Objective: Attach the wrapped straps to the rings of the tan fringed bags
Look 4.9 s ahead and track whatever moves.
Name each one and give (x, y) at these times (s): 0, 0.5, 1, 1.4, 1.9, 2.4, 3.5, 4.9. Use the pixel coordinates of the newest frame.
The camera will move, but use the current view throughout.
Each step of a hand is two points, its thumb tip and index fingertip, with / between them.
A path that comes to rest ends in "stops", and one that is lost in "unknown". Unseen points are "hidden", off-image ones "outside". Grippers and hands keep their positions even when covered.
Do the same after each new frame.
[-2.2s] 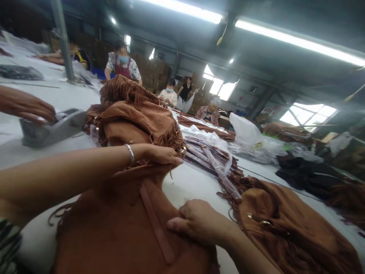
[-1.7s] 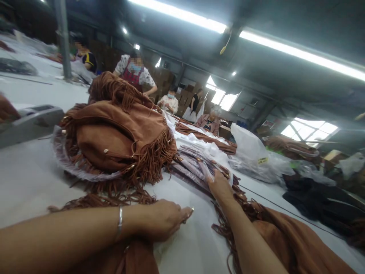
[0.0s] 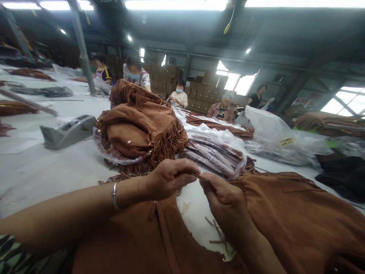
tan fringed bag: (140, 240) (140, 240) (140, 240) (140, 210) (128, 225) (129, 243) (130, 245) (132, 260)
plastic-wrapped strap: (201, 178) hidden hidden (224, 228) (197, 198) (218, 218) (197, 203) (193, 207)
left hand: (196, 180)/(199, 175) (232, 222)/(247, 234) (204, 207)/(221, 212) (192, 170)/(191, 170) (188, 171)/(180, 170) (195, 190)/(195, 183) (195, 192)/(189, 185) (193, 200)/(186, 196)
right hand: (203, 182)/(195, 178) (252, 239)/(201, 245) (237, 241)/(201, 191) (199, 177)/(198, 187) (194, 177)/(194, 186) (205, 172)/(202, 176) (203, 174)/(200, 180) (200, 176)/(198, 187)

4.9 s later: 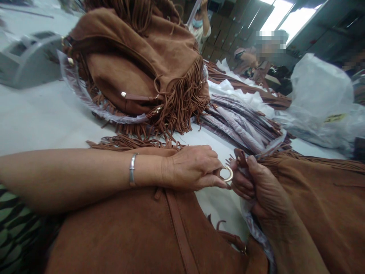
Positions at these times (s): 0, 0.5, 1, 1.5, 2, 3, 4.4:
plastic-wrapped strap: (254, 225) (240, 226) (244, 231) (262, 227) (258, 227) (250, 230) (253, 224)
left hand: (227, 189)/(212, 177) (222, 178)/(209, 168) (226, 186)/(210, 167) (228, 196)/(210, 176) (229, 192)/(209, 177) (227, 202)/(209, 186) (225, 203)/(212, 186)
right hand: (241, 156)/(232, 169) (225, 160)/(230, 172) (225, 161)/(231, 173) (239, 160)/(232, 175) (233, 166)/(230, 179) (231, 177)/(235, 193) (232, 171)/(237, 183)

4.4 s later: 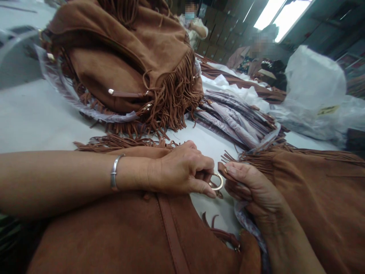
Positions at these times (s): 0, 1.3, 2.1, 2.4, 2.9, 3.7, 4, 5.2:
tan fringed bag: (125, 236) (126, 235) (127, 233) (127, 232) (128, 234) (128, 233) (128, 237) (130, 249)
plastic-wrapped strap: (245, 219) (241, 221) (240, 219) (239, 218) (241, 220) (240, 220) (244, 220) (228, 222)
left hand: (217, 200)/(204, 183) (215, 205)/(220, 171) (218, 204)/(218, 178) (215, 202)/(220, 172) (216, 203)/(216, 176) (214, 207)/(213, 177) (216, 195)/(211, 171) (210, 180)/(198, 167)
right hand: (224, 167)/(230, 178) (222, 171)/(222, 181) (220, 168)/(230, 184) (220, 172)/(223, 181) (219, 174)/(222, 181) (220, 176)/(221, 182) (222, 169)/(223, 175) (211, 169)/(219, 180)

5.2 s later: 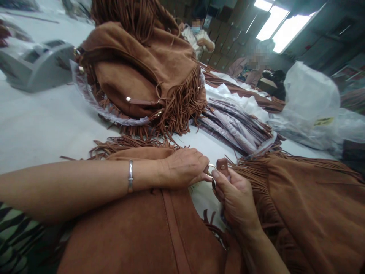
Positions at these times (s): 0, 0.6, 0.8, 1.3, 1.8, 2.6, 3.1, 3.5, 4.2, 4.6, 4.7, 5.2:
tan fringed bag: (143, 232) (141, 228) (141, 228) (139, 224) (139, 229) (139, 234) (144, 227) (145, 237) (153, 179) stops
plastic-wrapped strap: (225, 213) (223, 217) (225, 220) (233, 221) (232, 222) (231, 220) (246, 222) (267, 226) (277, 263) outside outside (279, 202)
left hand: (211, 179)/(201, 167) (212, 193)/(198, 173) (212, 193)/(201, 173) (209, 195)/(196, 181) (206, 201)/(194, 187) (202, 201)/(191, 187) (205, 185)/(217, 170) (214, 157)/(206, 154) (291, 260)/(274, 247) outside outside/(313, 265) (312, 206)/(291, 206)
right hand: (212, 169)/(219, 179) (211, 173)/(218, 183) (212, 175)/(216, 183) (218, 170)/(216, 179) (215, 178)/(221, 190) (214, 192)/(217, 209) (218, 175)/(217, 191) (298, 233)/(275, 213) outside unknown

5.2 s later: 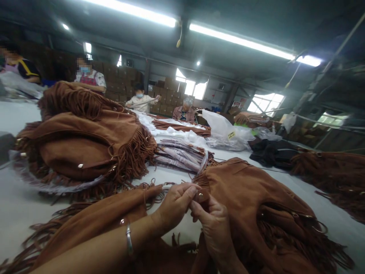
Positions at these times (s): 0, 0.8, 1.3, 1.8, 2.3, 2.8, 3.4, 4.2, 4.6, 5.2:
tan fringed bag: (106, 225) (106, 225) (102, 242) (99, 257) (95, 272) outside outside outside outside outside
plastic-wrapped strap: (191, 194) (203, 207) (211, 214) (199, 217) (200, 217) (195, 211) (188, 202) (184, 198) (188, 201) (185, 204)
right hand: (191, 199)/(192, 201) (207, 229)/(203, 219) (217, 198)/(212, 200) (211, 200)/(203, 205) (207, 203)/(203, 213) (203, 202)/(201, 213) (195, 210)/(195, 207) (195, 207)/(197, 211) (197, 214)/(200, 221) (195, 214)/(202, 224)

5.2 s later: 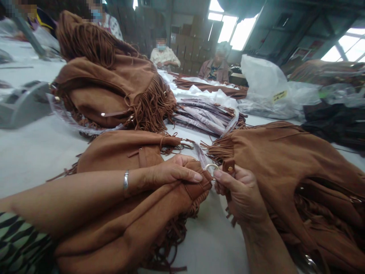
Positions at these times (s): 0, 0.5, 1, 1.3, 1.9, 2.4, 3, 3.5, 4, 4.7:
tan fringed bag: (128, 209) (125, 211) (125, 211) (123, 209) (120, 205) (119, 206) (120, 211) (121, 229) (123, 225) (125, 215)
plastic-wrapped strap: (204, 160) (205, 160) (205, 167) (202, 163) (194, 161) (198, 154) (203, 160) (218, 172) (210, 165) (205, 159)
left hand: (201, 180)/(201, 177) (204, 186)/(194, 179) (195, 198)/(188, 189) (197, 190)/(191, 184) (192, 191)/(194, 186) (196, 170)/(193, 170) (199, 184)/(200, 182) (227, 195)/(227, 173) (218, 200)/(215, 181) (206, 187)/(202, 179)
right hand: (215, 171)/(222, 182) (219, 168)/(218, 172) (203, 185)/(205, 193) (207, 171)/(209, 182) (198, 169)/(205, 185) (208, 167)/(207, 170) (213, 171)/(222, 193) (221, 176)/(219, 185) (209, 181)/(213, 193) (207, 177)/(214, 190)

